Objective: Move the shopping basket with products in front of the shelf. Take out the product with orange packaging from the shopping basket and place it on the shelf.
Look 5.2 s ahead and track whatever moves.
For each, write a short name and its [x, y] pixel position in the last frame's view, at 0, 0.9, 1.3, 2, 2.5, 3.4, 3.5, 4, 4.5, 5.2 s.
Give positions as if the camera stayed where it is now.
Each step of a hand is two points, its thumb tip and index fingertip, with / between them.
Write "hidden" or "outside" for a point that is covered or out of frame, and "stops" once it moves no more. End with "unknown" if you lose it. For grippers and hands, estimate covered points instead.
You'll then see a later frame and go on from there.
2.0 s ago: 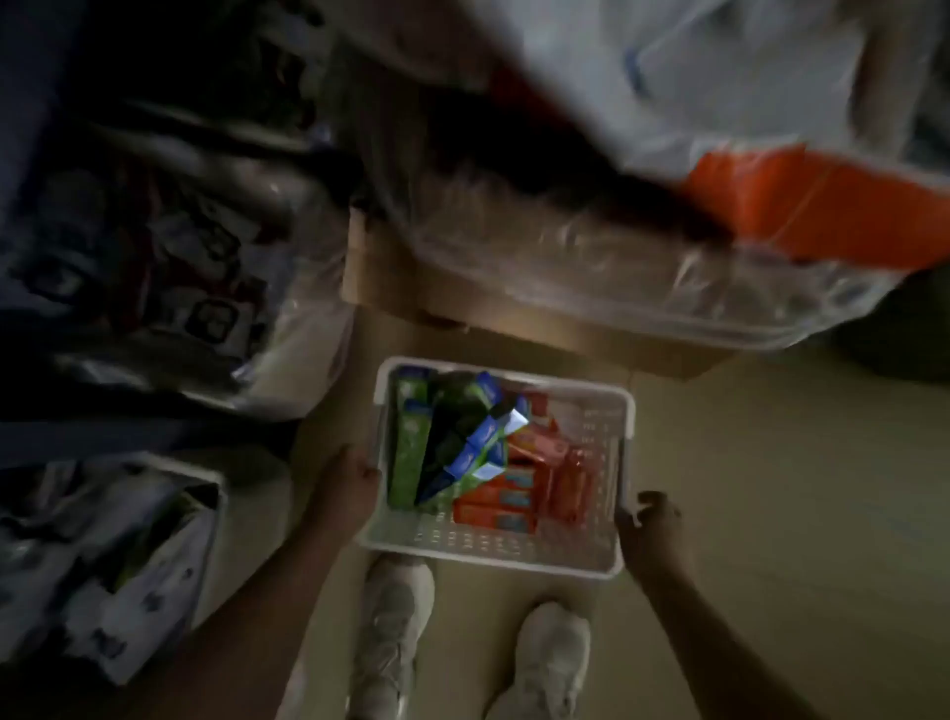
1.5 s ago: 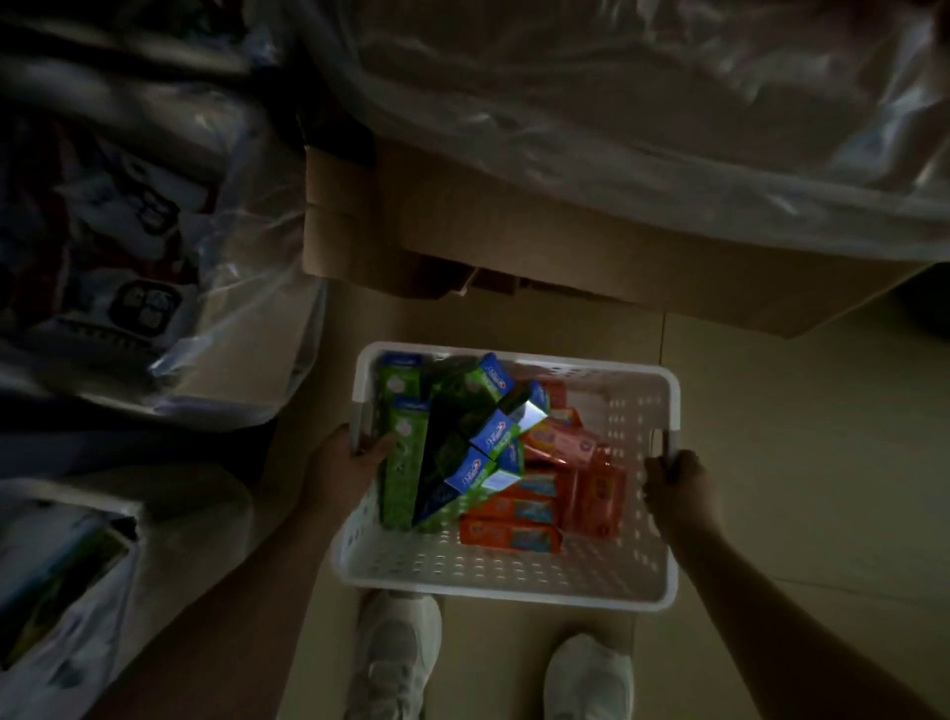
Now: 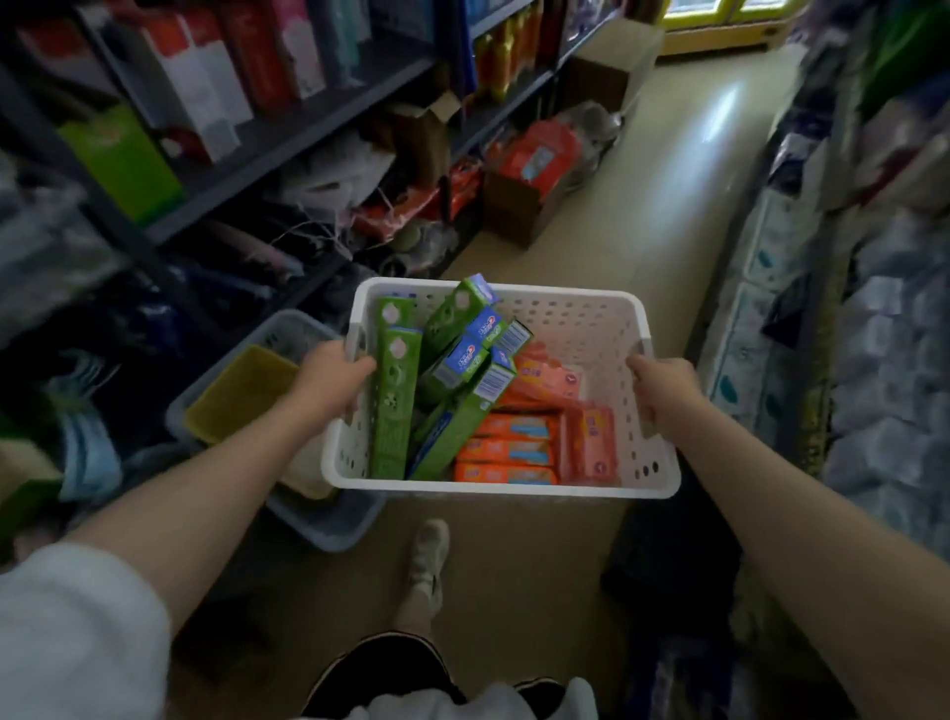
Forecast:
white plastic shopping basket: [502, 389] [627, 138] [640, 80] [681, 6] outside [637, 19] [637, 19] [639, 6] stops
pink-orange soap bar: [546, 382] [546, 382] [546, 382] [546, 382] [546, 382] [546, 382] [546, 382] [546, 382] [546, 382] [636, 14]
left hand: [369, 359]/[366, 372] [558, 106]/[556, 113] [586, 47]/[588, 47] outside outside [624, 18]/[625, 16] [622, 21]/[626, 14] [629, 6]/[616, 7] outside [647, 7]/[634, 4]
right hand: [628, 359]/[623, 376] [706, 118]/[700, 129] [700, 67]/[697, 76] outside outside [649, 2]/outside outside/[645, 0] outside outside/[634, 1] [639, 10]/[633, 11]

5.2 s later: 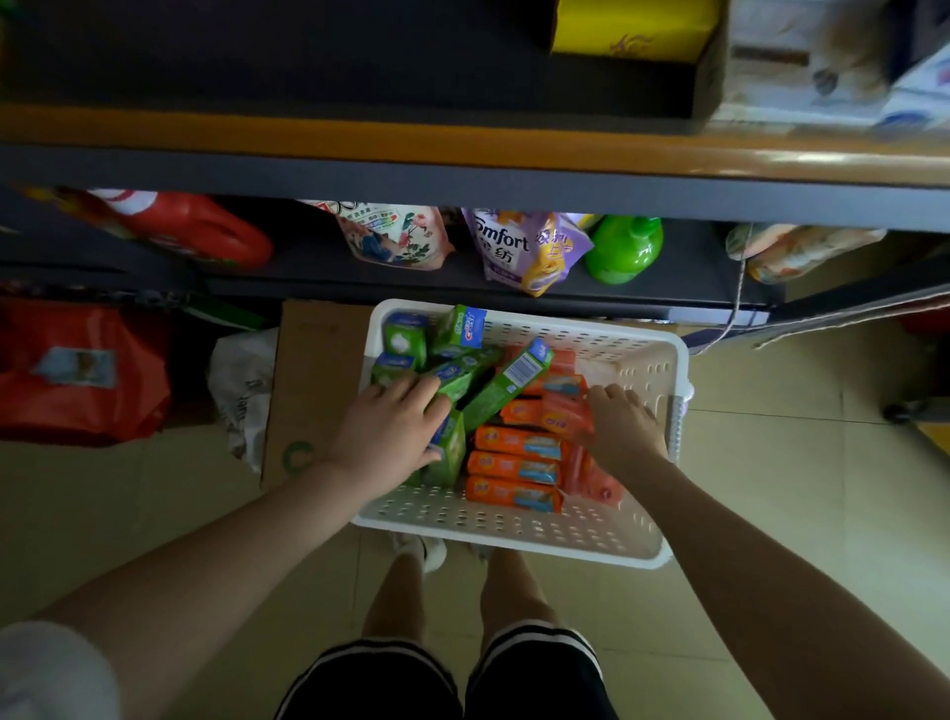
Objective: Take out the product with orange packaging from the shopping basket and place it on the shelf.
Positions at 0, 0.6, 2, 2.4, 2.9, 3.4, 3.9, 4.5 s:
pink-orange soap bar: [568, 419] [717, 410] [537, 116] [432, 12] outside outside outside outside
pink-orange soap bar: [600, 478] [600, 478] [228, 200] outside [306, 36] [368, 8] outside outside
left hand: [417, 478]/[420, 421] [577, 461]/[591, 425] [180, 94]/[221, 130] [212, 6]/outside [323, 74]/outside [349, 36]/outside outside [496, 350]/[511, 336]
right hand: [580, 422]/[590, 398] [716, 407]/[714, 415] [549, 135]/[562, 119] [406, 4]/[462, 30] outside outside outside [598, 353]/[596, 340]

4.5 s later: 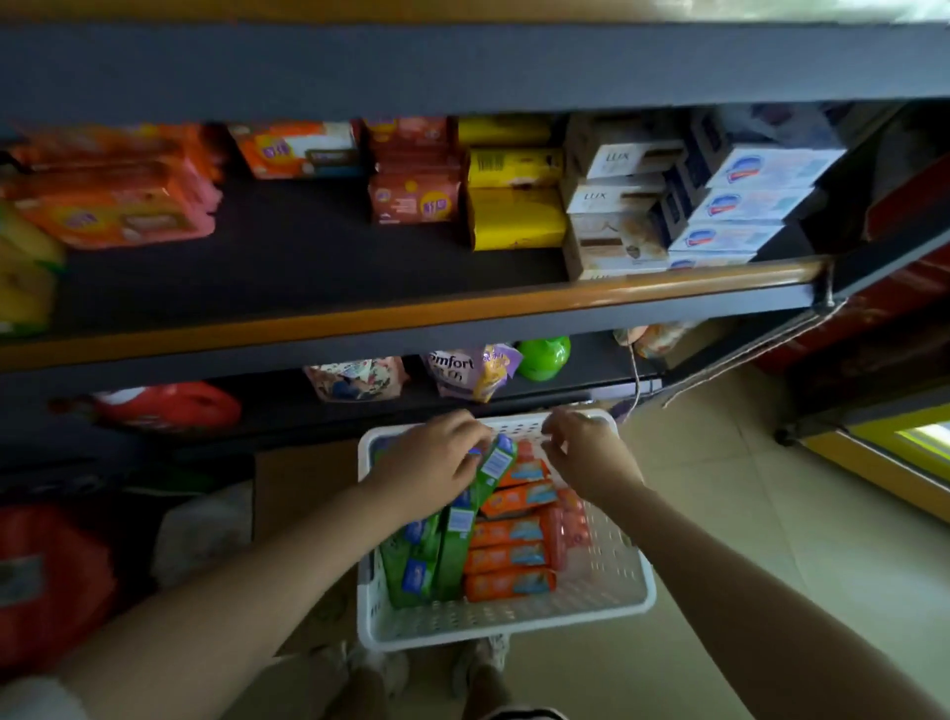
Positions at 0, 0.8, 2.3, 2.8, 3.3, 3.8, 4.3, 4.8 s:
pink-orange soap bar: [574, 520] [570, 507] [693, 507] [586, 368] [412, 233] [395, 225] stops
pink-orange soap bar: [554, 536] hidden [575, 535] [471, 404] [348, 268] [351, 261] [404, 257] [406, 261]
left hand: [480, 450]/[488, 438] [514, 551]/[508, 559] [579, 537]/[573, 517] [462, 403]/[453, 382] [334, 278]/[313, 234] [329, 265]/[310, 212] [390, 270]/[348, 188] [387, 272]/[370, 223]
right hand: [551, 437]/[547, 428] [549, 510]/[556, 513] [677, 498]/[672, 486] [563, 363]/[566, 336] [405, 252]/[403, 204] [450, 180]/[434, 153] [452, 192]/[449, 160] [405, 175]/[400, 134]

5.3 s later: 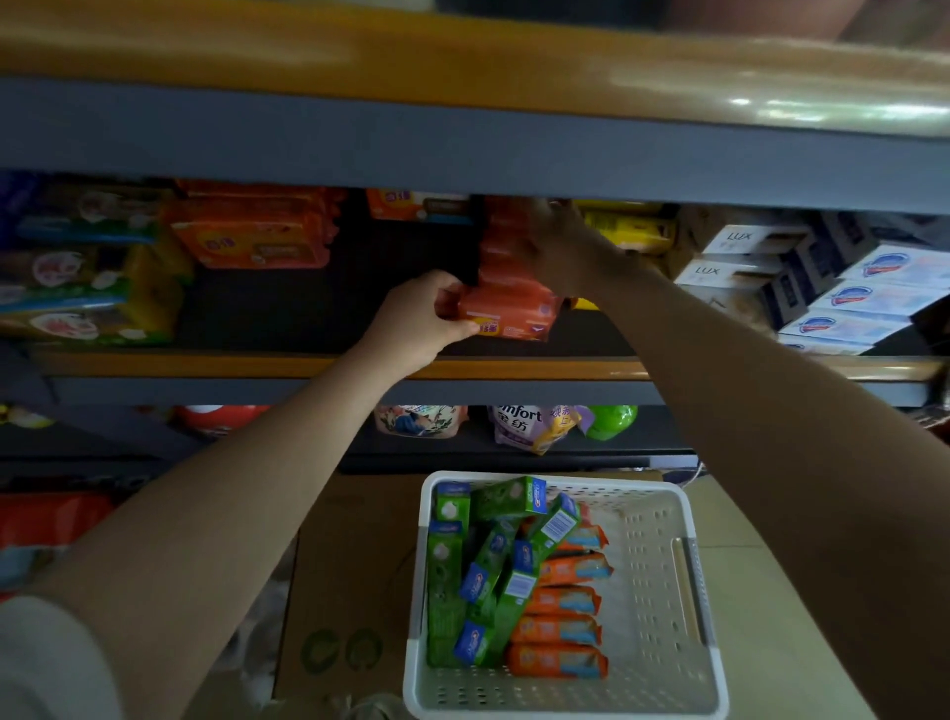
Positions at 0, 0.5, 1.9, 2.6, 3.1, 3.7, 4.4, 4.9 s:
pink-orange soap bar: [508, 312] [516, 311] hidden hidden hidden hidden [530, 295] [530, 295]
orange and blue soap pack: [573, 569] [573, 569] [573, 569] [645, 557] [659, 546] [688, 523] [399, 381] [373, 301]
orange and blue soap pack: [563, 600] [563, 600] [563, 600] [563, 600] [574, 597] [606, 608] [257, 524] [216, 333]
left hand: [480, 323]/[466, 284] [495, 315]/[478, 294] [538, 595]/[544, 558] [550, 594]/[549, 580] [556, 589]/[560, 569] [596, 595]/[582, 558] [264, 574]/[233, 474] [215, 334]/[210, 298]
right hand: [527, 241]/[518, 182] [517, 314]/[520, 263] [581, 567]/[572, 540] [638, 547]/[643, 522] [651, 522]/[652, 514] [679, 509]/[680, 507] [422, 378]/[426, 358] [381, 298]/[410, 284]

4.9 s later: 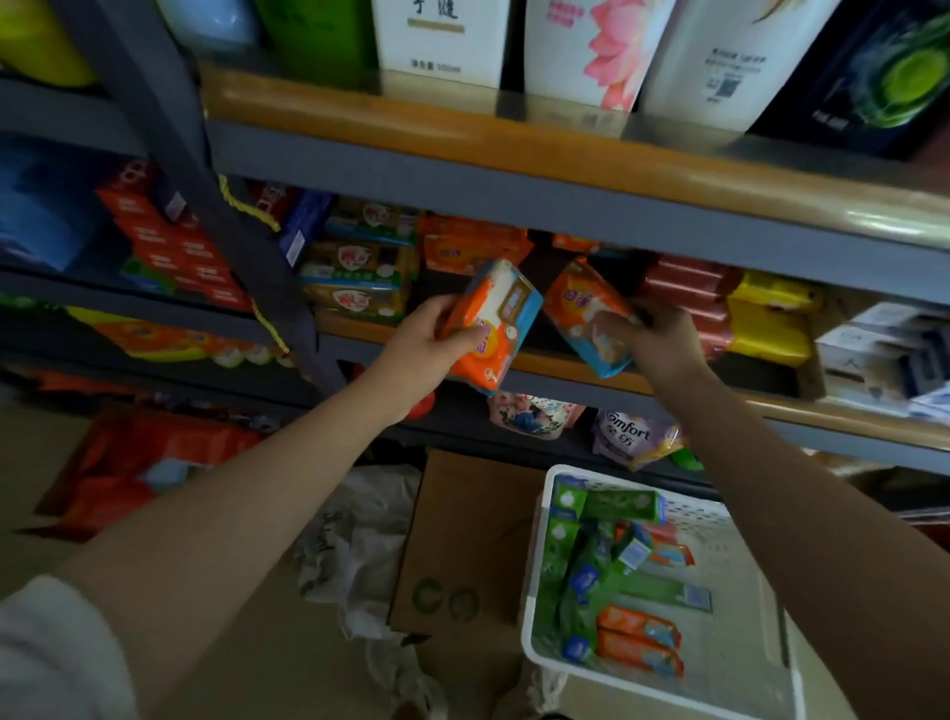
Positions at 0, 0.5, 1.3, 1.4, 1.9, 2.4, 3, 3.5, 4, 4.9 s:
orange and blue soap pack: [594, 318] [576, 257] [594, 242] stops
orange and blue soap pack: [491, 324] [484, 322] [564, 295] [557, 284] [570, 262] [591, 258] stops
orange and blue soap pack: [668, 554] [668, 554] [668, 554] [668, 554] [668, 554] [668, 554] [668, 554] [673, 548] [733, 561] [691, 364]
orange and blue soap pack: [640, 626] [640, 626] [640, 626] [640, 626] [640, 626] [640, 626] [640, 626] [658, 628] [639, 620] [579, 377]
left hand: [486, 324]/[471, 296] [483, 332]/[464, 314] [498, 347]/[497, 301] [496, 345]/[485, 310] [492, 337]/[476, 324] [527, 381]/[533, 368] [621, 615]/[626, 618] [653, 613]/[654, 600] [621, 629]/[615, 618] [577, 393]/[556, 352]
right hand: [591, 315]/[604, 307] [597, 251]/[611, 231] [563, 285]/[574, 250] [559, 284]/[562, 239] [604, 265]/[601, 223] [658, 323]/[654, 300] [703, 577]/[691, 551] [682, 558]/[679, 533] [730, 547]/[746, 551] [693, 354]/[709, 348]

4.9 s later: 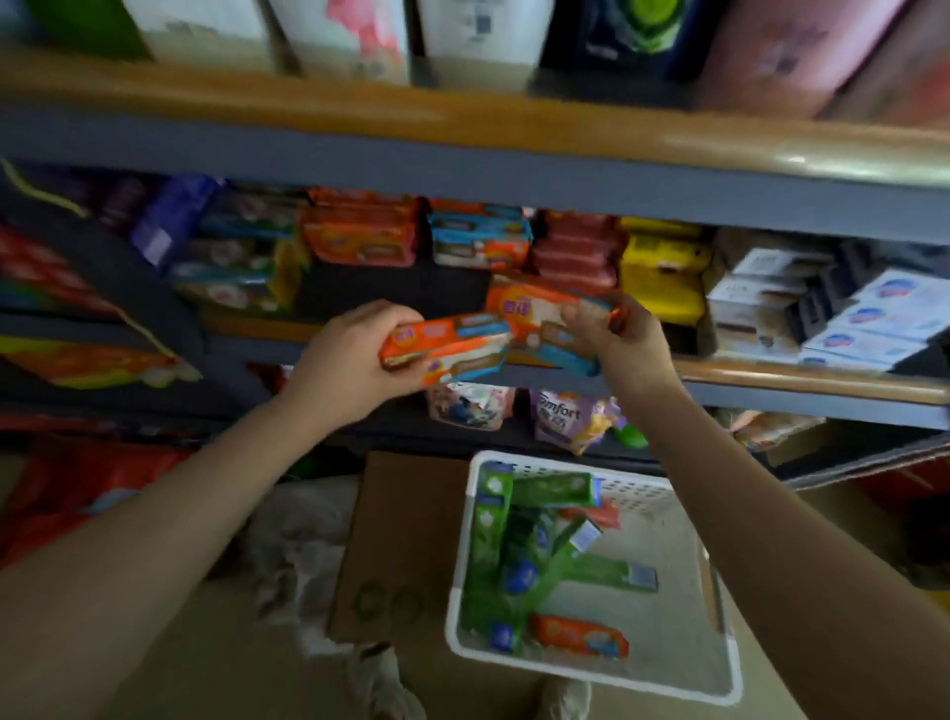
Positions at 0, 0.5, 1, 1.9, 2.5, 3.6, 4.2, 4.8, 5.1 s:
pink-orange soap bar: [592, 515] [592, 515] [592, 515] [592, 515] [592, 514] [596, 374] [564, 321] [593, 309] [593, 309]
orange and blue soap pack: [546, 322] [466, 264] [466, 250] stops
orange and blue soap pack: [448, 349] [433, 307] [481, 294] hidden hidden [459, 277] stops
orange and blue soap pack: [579, 637] [579, 637] [579, 637] [586, 635] [583, 617] [454, 349] [451, 317] stops
left hand: [433, 362]/[417, 325] [399, 294]/[411, 258] [443, 293]/[450, 259] [568, 619]/[565, 608] [560, 604]/[560, 587] [441, 344]/[420, 315] [428, 302]/[418, 275] [429, 306]/[410, 271] [425, 322]/[393, 268]
right hand: [557, 315]/[572, 306] [493, 270]/[505, 245] [615, 319]/[606, 314] [647, 533]/[634, 530] [608, 529]/[601, 500] [611, 346]/[611, 354] [570, 294]/[600, 312] [475, 329]/[490, 268] [471, 325]/[478, 275]

